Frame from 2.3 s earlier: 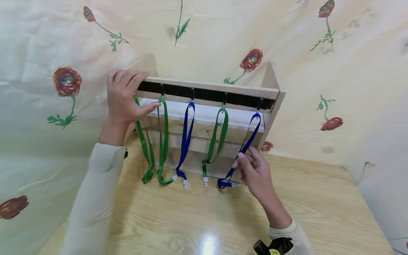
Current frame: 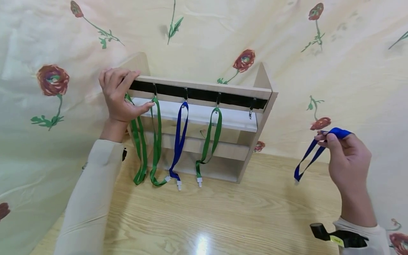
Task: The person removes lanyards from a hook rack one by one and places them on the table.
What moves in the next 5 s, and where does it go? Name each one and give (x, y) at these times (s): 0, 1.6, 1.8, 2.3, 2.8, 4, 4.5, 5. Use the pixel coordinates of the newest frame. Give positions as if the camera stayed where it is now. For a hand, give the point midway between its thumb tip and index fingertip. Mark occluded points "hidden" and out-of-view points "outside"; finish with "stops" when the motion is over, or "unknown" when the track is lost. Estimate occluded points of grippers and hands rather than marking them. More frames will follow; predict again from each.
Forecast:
blue lanyard: (321, 144) (333, 156) (328, 170) (317, 174) (318, 173) hidden (338, 176) (338, 176)
right hand: (333, 134) (350, 145) (338, 149) (322, 168) (327, 171) unknown

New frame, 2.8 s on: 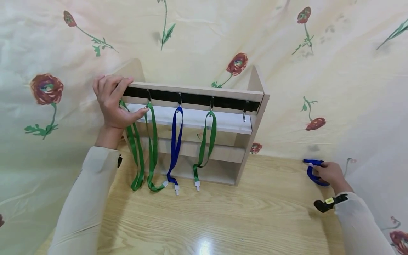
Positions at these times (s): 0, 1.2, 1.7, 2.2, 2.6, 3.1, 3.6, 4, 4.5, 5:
blue lanyard: (312, 172) hidden (330, 174) stops

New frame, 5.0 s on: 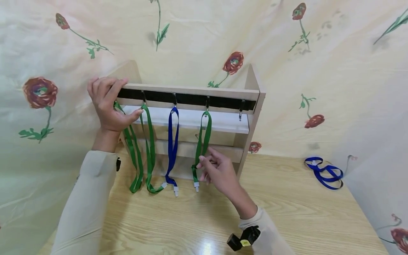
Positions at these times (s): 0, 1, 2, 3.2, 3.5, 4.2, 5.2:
green lanyard: (202, 147) (202, 150) (227, 158) (297, 145) (299, 149) (306, 147) (298, 163)
right hand: (210, 150) (203, 165) (234, 161) (312, 131) (312, 133) (324, 126) (315, 145)

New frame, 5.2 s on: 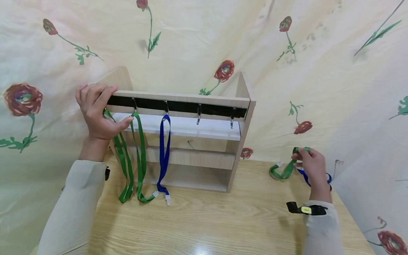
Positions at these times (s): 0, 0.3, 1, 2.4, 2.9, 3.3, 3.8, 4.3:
green lanyard: (288, 167) (283, 170) (280, 171) stops
right hand: (304, 149) (296, 158) (290, 176) (293, 150) (274, 150) (261, 155) (245, 159) (226, 166)

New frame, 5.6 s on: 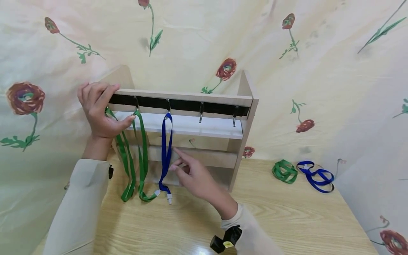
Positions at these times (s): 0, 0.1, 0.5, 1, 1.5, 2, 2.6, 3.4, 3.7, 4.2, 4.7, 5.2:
blue lanyard: (166, 155) (166, 155) (164, 155) (163, 154) (169, 152) (175, 147) (195, 158) (253, 143) (264, 140) (267, 136) (266, 136) (263, 146)
right hand: (179, 156) (178, 156) (171, 156) (166, 165) (171, 161) (179, 161) (203, 162) (267, 140) (278, 135) (280, 129) (275, 132) (280, 140)

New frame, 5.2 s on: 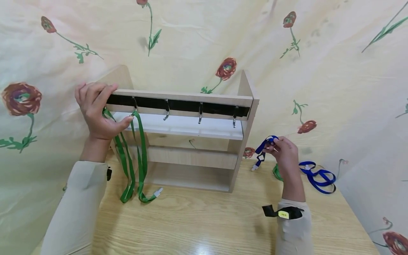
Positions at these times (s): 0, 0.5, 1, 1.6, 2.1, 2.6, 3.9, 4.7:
blue lanyard: (264, 147) (261, 156) (257, 164) (254, 167) (254, 167) (255, 169) (265, 172) (265, 172)
left hand: (131, 100) (131, 100) (131, 100) (131, 100) (131, 100) (128, 98) (123, 91) (123, 92)
right hand: (281, 141) (280, 148) (270, 155) (267, 165) (267, 169) (269, 164) (238, 151) (179, 160)

